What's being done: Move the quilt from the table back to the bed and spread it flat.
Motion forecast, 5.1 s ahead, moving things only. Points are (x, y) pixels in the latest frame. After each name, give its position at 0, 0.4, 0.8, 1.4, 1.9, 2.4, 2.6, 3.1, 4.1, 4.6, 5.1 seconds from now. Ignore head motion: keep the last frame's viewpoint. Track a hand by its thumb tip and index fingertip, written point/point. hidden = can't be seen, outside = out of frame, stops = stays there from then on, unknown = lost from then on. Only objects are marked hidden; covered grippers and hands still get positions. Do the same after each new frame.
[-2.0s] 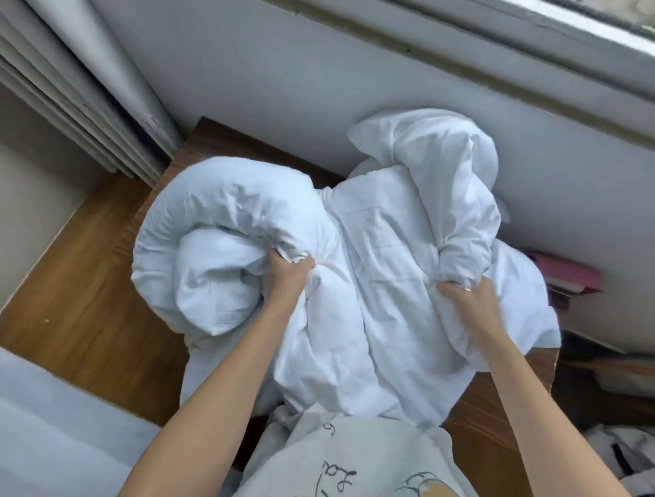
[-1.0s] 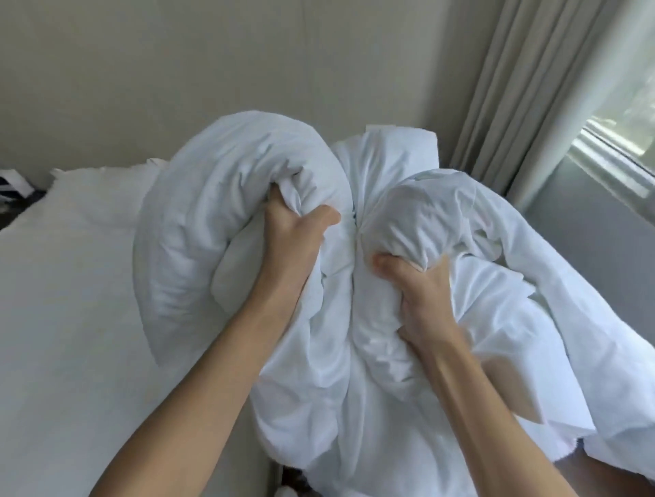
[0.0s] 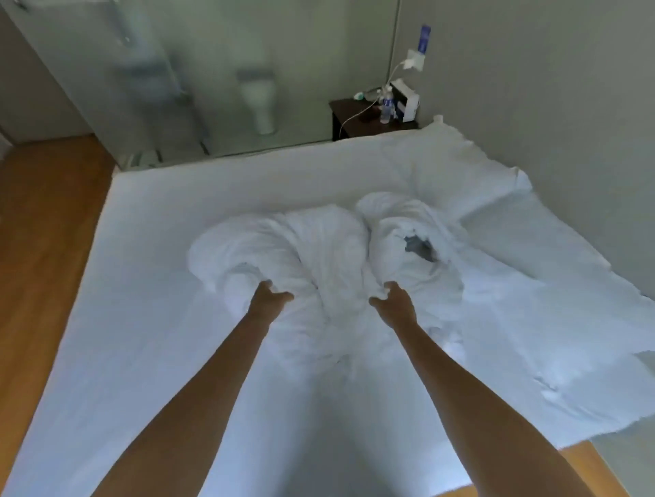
white quilt: (343, 272) (343, 269) (343, 269) (336, 286) (329, 272) (343, 297) (348, 301) (348, 289) (226, 361) (136, 478) outside
left hand: (294, 297)/(271, 284) (322, 342)/(309, 336) (312, 369)/(296, 360) (310, 349)/(287, 356) (315, 357)/(315, 361) (335, 385)/(321, 402) (309, 399)/(301, 401) (330, 401)/(327, 403) outside/(206, 462) outside outside
right hand: (369, 299)/(384, 287) (386, 337)/(388, 328) (376, 366)/(381, 354) (347, 333)/(369, 308) (322, 378)/(339, 342) (364, 411)/(361, 388) (376, 417)/(377, 397) (375, 326)/(404, 317) (200, 460)/(218, 454) outside outside

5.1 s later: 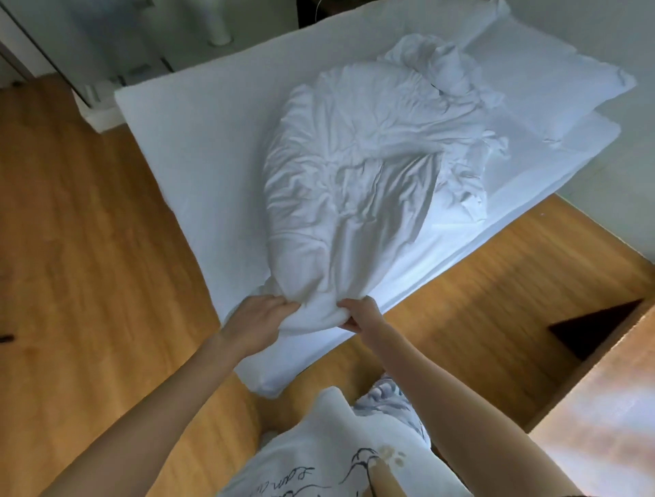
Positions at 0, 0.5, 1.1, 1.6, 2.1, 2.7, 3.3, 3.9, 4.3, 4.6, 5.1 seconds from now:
white quilt: (368, 169) (283, 237) (345, 184) (345, 184) (345, 184) (345, 184) (375, 194) (400, 162) (440, 128) (355, 209) (355, 209)
left hand: (259, 328)/(290, 313) (186, 454)/(204, 419) (293, 348)/(303, 327) (425, 256)/(428, 246) (456, 164)/(454, 161) (492, 135)/(483, 134) (475, 173)/(460, 161) (533, 122)/(533, 120) (595, 84)/(585, 87) (578, 104)/(563, 109) (546, 136)/(532, 142)
right hand: (339, 305)/(343, 302) (278, 417)/(284, 422) (391, 353)/(388, 355) (516, 285)/(513, 285) (533, 175)/(529, 178) (529, 120)/(526, 120) (476, 147)/(479, 145) (540, 94)/(541, 96) (614, 54)/(619, 55) (617, 93)/(615, 88) (564, 105)/(551, 105)

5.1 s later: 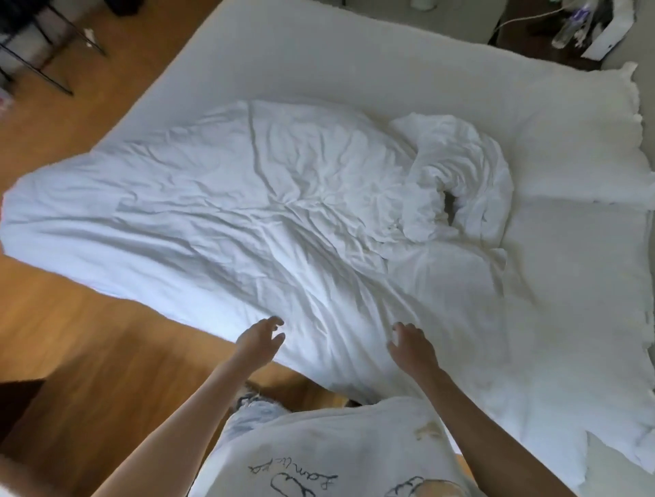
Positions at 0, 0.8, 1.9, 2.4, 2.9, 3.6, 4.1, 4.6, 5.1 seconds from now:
white quilt: (292, 225) (292, 225) (292, 225) (292, 225) (292, 225) (292, 225) (292, 225) (292, 225) (266, 255)
left hand: (282, 331)/(281, 321) outside outside outside outside outside outside (216, 68)/(223, 74) (247, 109)/(263, 117)
right hand: (390, 339)/(395, 324) (59, 261)/(75, 254) outside outside outside outside outside (200, 70)/(206, 76) (231, 130)/(239, 133)

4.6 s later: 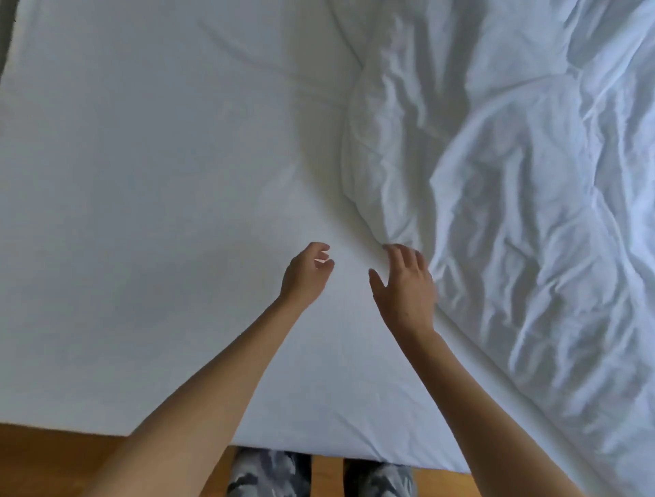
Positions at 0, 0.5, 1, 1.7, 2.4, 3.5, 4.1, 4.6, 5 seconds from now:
white quilt: (532, 184) (503, 161) (532, 168) (554, 166) (530, 169) (554, 166) (535, 167) (550, 166) (598, 190)
left hand: (329, 260)/(328, 250) (376, 192)/(360, 177) (358, 182)/(359, 160) (399, 299)/(415, 259) (378, 262)/(359, 249) (435, 369)/(431, 379) (371, 344)/(362, 293) (431, 271)/(418, 257) (390, 358)/(395, 377)
right hand: (373, 274)/(388, 249) (399, 229)/(410, 206) (396, 228)/(409, 222) (490, 281)/(514, 240) (446, 227)/(439, 219) (337, 284)/(348, 263) (468, 327)/(483, 330) (556, 321)/(554, 317) (460, 366)/(497, 300)

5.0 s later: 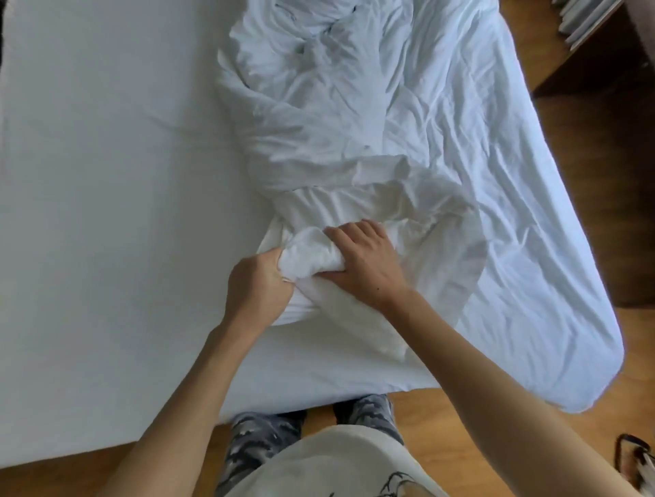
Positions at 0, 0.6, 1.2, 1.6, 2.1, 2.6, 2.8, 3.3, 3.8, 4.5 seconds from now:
white quilt: (409, 164) (392, 183) (360, 218) (349, 237) (315, 242) (89, 421) (34, 377) outside outside outside
left hand: (279, 278)/(277, 280) (292, 356)/(281, 330) (248, 320)/(246, 313) (235, 322)/(235, 316) (204, 314)/(218, 321) outside outside outside outside outside
right hand: (312, 268)/(327, 231) (382, 312)/(373, 305) (266, 318)/(280, 279) (283, 303)/(280, 281) (196, 390)/(192, 376) outside outside outside outside outside

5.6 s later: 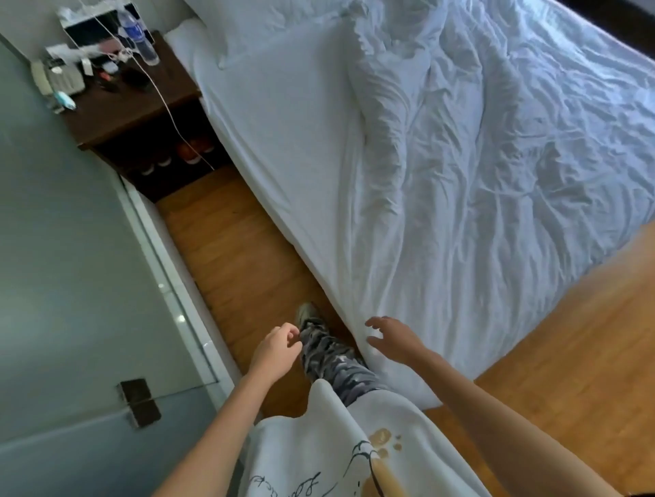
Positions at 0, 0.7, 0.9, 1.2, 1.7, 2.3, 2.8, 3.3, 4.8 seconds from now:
white quilt: (486, 164) (486, 164) (486, 164) (486, 164) (486, 164) (486, 164) (427, 162) (427, 160) (344, 120)
left hand: (300, 337)/(297, 329) (179, 146)/(180, 140) (182, 114)/(188, 111) (198, 73)/(209, 72) (262, 67)/(270, 68) (328, 87)/(340, 86) (365, 94)/(388, 86) (368, 85)/(369, 84) (298, 58)/(308, 42)
right hand: (367, 335)/(366, 321) (248, 137)/(258, 136) (251, 116)/(266, 120) (243, 105)/(258, 113) (299, 99)/(310, 108) (341, 133)/(363, 128) (357, 134)/(382, 130) (378, 131)/(382, 132) (278, 65)/(303, 61)

